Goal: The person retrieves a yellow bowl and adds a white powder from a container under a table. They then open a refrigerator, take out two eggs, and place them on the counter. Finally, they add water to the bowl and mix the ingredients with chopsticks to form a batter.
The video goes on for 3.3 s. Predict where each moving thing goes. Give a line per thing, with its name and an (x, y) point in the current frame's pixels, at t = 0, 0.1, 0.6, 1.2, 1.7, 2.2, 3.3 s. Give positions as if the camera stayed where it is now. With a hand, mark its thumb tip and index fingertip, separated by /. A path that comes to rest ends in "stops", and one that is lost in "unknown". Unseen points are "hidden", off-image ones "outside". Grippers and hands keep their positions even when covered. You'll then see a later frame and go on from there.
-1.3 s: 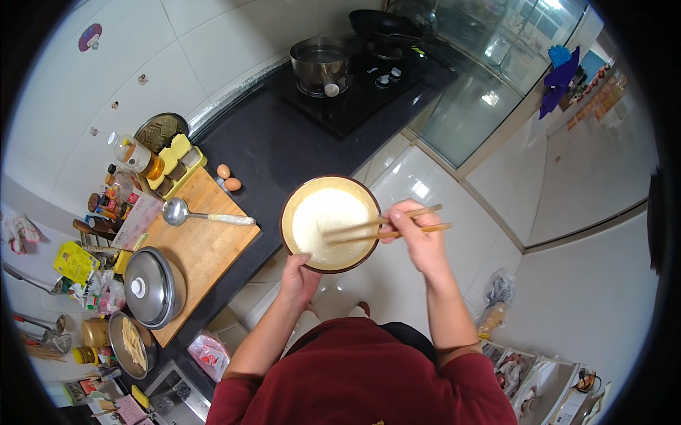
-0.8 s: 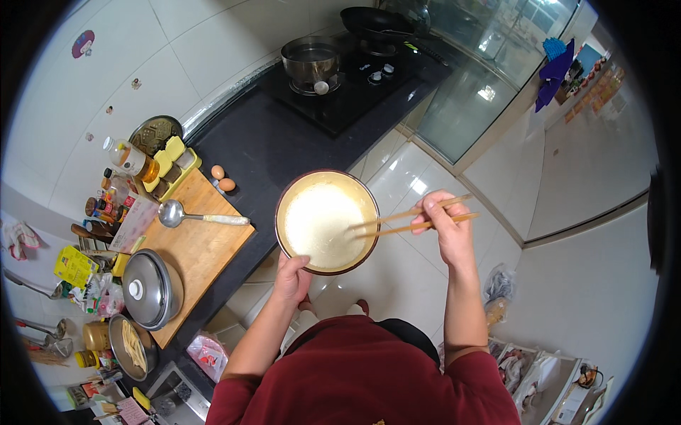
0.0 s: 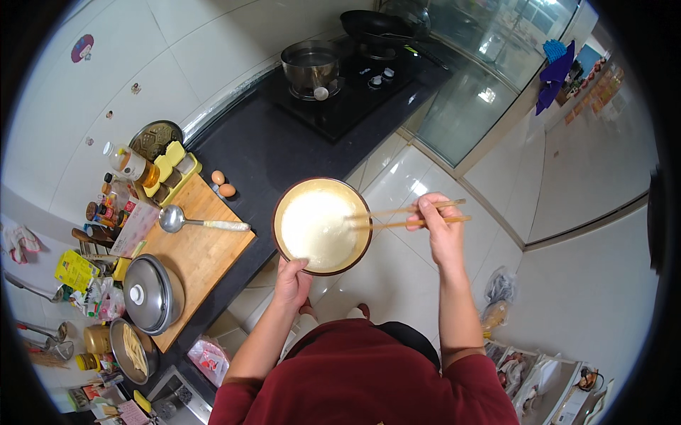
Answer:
yellow bowl with brown rim: (322, 226) (326, 225) (331, 231) (352, 222) (329, 205) (302, 186) (287, 177)
pair of wooden chopsticks: (406, 217) (388, 213) (372, 231) (412, 215) (402, 192) (345, 176) (316, 169)
left hand: (305, 261)/(302, 233) (309, 259)/(303, 231) (312, 262)/(311, 236) (335, 255)/(330, 231) (317, 235)/(312, 218) (292, 213)/(288, 202) (282, 218)/(281, 216)
right hand: (419, 201)/(411, 207) (406, 200)/(398, 205) (396, 205)/(389, 212) (425, 199)/(418, 204) (410, 176)/(403, 183) (354, 161)/(349, 167) (327, 175)/(325, 174)

